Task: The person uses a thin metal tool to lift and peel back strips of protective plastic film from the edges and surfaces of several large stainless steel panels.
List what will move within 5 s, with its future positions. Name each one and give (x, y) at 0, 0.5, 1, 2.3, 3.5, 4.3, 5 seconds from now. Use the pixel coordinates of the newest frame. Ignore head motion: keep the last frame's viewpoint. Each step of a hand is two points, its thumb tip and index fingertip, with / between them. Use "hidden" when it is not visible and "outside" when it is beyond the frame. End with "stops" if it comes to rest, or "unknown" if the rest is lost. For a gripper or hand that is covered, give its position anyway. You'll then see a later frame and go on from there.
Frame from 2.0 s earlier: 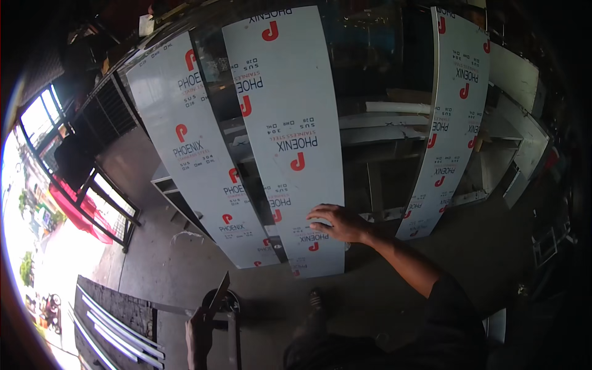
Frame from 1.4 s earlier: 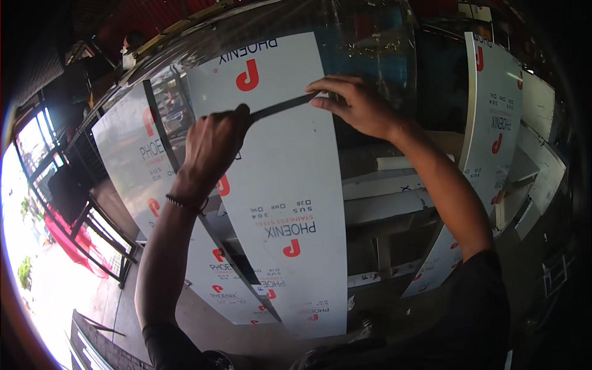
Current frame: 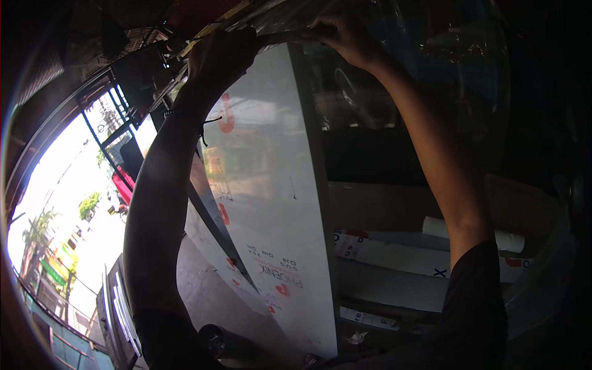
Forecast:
thin flat metal tool: (287, 36) (287, 36) (287, 45) (283, 37) (289, 76) (298, 98) (291, 103)
left hand: (257, 44)/(248, 46) (260, 43)/(243, 47) (261, 51)/(246, 55) (262, 43)/(242, 46) (267, 84)/(243, 87) (270, 104)/(248, 110) (256, 110)/(247, 108)
right hand: (306, 35)/(312, 32) (301, 35)/(309, 31) (305, 45)/(309, 46) (303, 36)/(311, 38) (310, 74)/(313, 73) (315, 98)/(320, 94) (313, 101)/(315, 93)

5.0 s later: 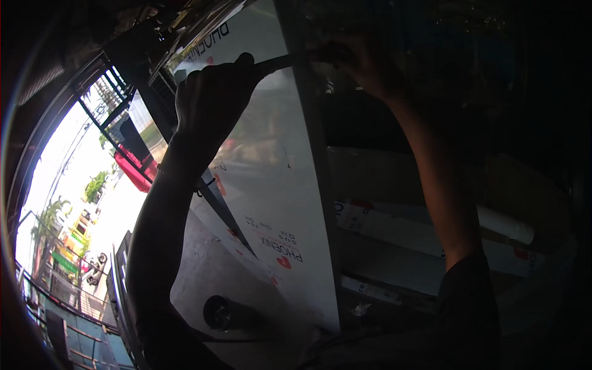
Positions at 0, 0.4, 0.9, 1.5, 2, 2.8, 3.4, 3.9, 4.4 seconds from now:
thin flat metal tool: (288, 61) (320, 182) (310, 139) (319, 205) (326, 226) (329, 257) (334, 271) (333, 274) (326, 287)
left hand: (248, 70)/(238, 69) (302, 191)/(281, 195) (285, 154)/(263, 155) (298, 218)/(285, 218) (306, 237)/(298, 232) (310, 268)/(305, 265) (316, 280)/(312, 278) (315, 282)/(310, 280) (307, 300)/(301, 302)
right hand: (314, 58)/(316, 49) (340, 176)/(347, 166) (332, 136)/(338, 124) (340, 201)/(343, 192) (346, 221)/(350, 213) (350, 252)/(351, 247) (351, 268)/(353, 263) (348, 272)/(352, 266) (350, 292)/(356, 281)

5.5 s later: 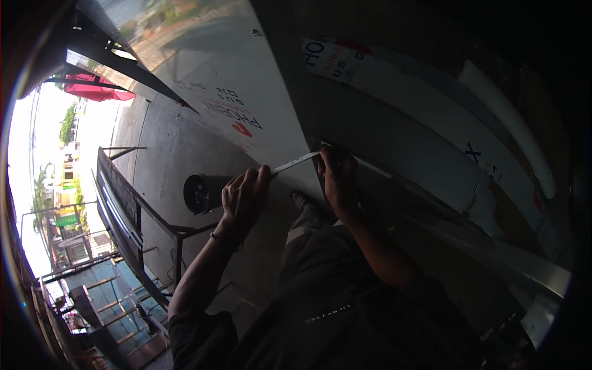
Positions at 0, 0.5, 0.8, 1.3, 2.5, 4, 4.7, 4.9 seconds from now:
thin flat metal tool: (295, 162) (297, 162) (297, 165) (298, 165) (308, 164) (302, 158) (298, 151) (301, 157)
left hand: (267, 176)/(262, 175) (265, 179)/(263, 177) (267, 180)/(267, 175) (266, 184)/(266, 175) (284, 176)/(278, 177) (280, 164)/(269, 170) (274, 162)/(262, 161) (273, 163)/(263, 165)
right hand: (324, 146)/(321, 164) (326, 147)/(321, 162) (327, 148)/(321, 164) (325, 149)/(323, 164) (331, 150)/(328, 163) (325, 153)/(324, 146) (324, 151)/(321, 143) (324, 155)/(322, 148)

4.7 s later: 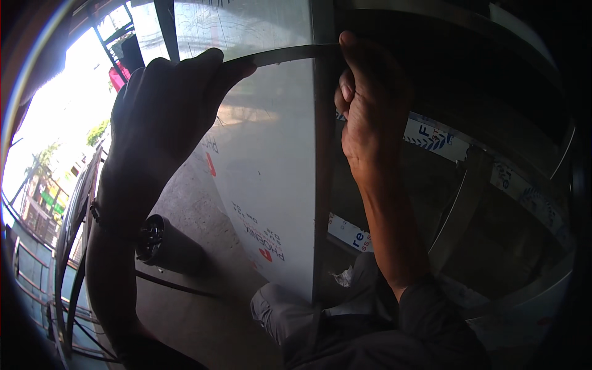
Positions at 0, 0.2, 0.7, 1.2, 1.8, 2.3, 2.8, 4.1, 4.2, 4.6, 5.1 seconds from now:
thin flat metal tool: (289, 54) (291, 91) (297, 139) (298, 141) (302, 177) (307, 251) (311, 227) (314, 285) (315, 286) (314, 277) (315, 287)
left hand: (234, 79)/(212, 82) (232, 104)/(212, 108) (257, 148)/(227, 153) (257, 156)/(227, 160) (270, 196)/(243, 196) (288, 259)/(271, 259) (284, 241)/(267, 244) (291, 295)/(287, 296) (291, 297)/(289, 297) (291, 289)/(286, 291) (293, 297)/(289, 299)
right hand: (344, 44)/(338, 56) (343, 65)/(338, 75) (346, 110)/(341, 119) (346, 118)/(343, 126) (352, 160)/(345, 168) (342, 233)/(340, 237) (351, 205)/(348, 207) (338, 273)/(337, 272) (337, 275)/(336, 274) (342, 262)/(340, 260) (337, 275)/(336, 274)

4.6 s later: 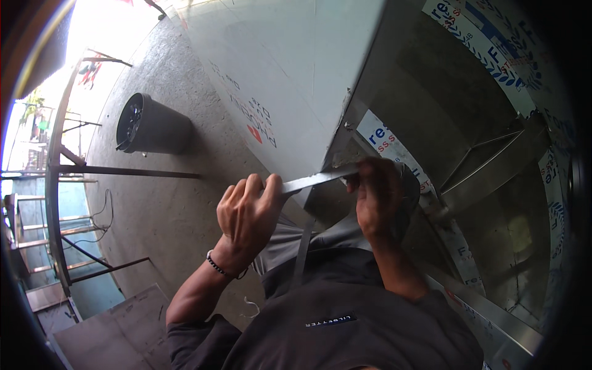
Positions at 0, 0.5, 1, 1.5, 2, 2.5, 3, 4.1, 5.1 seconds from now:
thin flat metal tool: (315, 179) (313, 191) (312, 196) (313, 194) (313, 199) (315, 199) (316, 199) (309, 200) (310, 199)
left hand: (279, 189)/(270, 193) (281, 198)/(275, 202) (286, 205)/(282, 204) (287, 205)/(282, 202) (290, 209)/(286, 207) (293, 210)/(289, 208) (291, 208)/(288, 208) (291, 203)/(284, 204) (289, 203)/(283, 204)
right hand: (360, 168)/(359, 164) (346, 181)/(344, 179) (343, 183)/(341, 183) (346, 182)/(344, 182) (337, 190)/(337, 191) (335, 189)/(335, 189) (344, 183)/(343, 182) (329, 191)/(334, 196) (326, 192)/(330, 196)

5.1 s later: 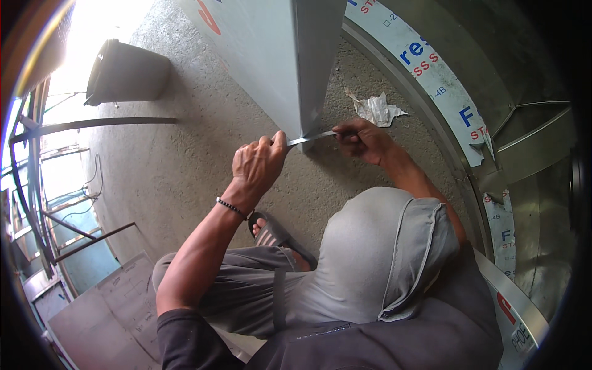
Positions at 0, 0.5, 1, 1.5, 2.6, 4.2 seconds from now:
thin flat metal tool: (309, 138) (309, 149) (309, 151) (309, 152) (311, 152) (303, 155)
left hand: (278, 144)/(269, 145) (286, 152)/(280, 153) (289, 157)/(283, 157) (287, 157)/(286, 157) (290, 158)/(289, 158) (286, 158)/(282, 157)
right hand: (333, 127)/(340, 133) (328, 138)/(333, 145) (325, 143)/(326, 146) (325, 145)/(327, 150) (327, 144)/(330, 152) (323, 156)/(319, 153)

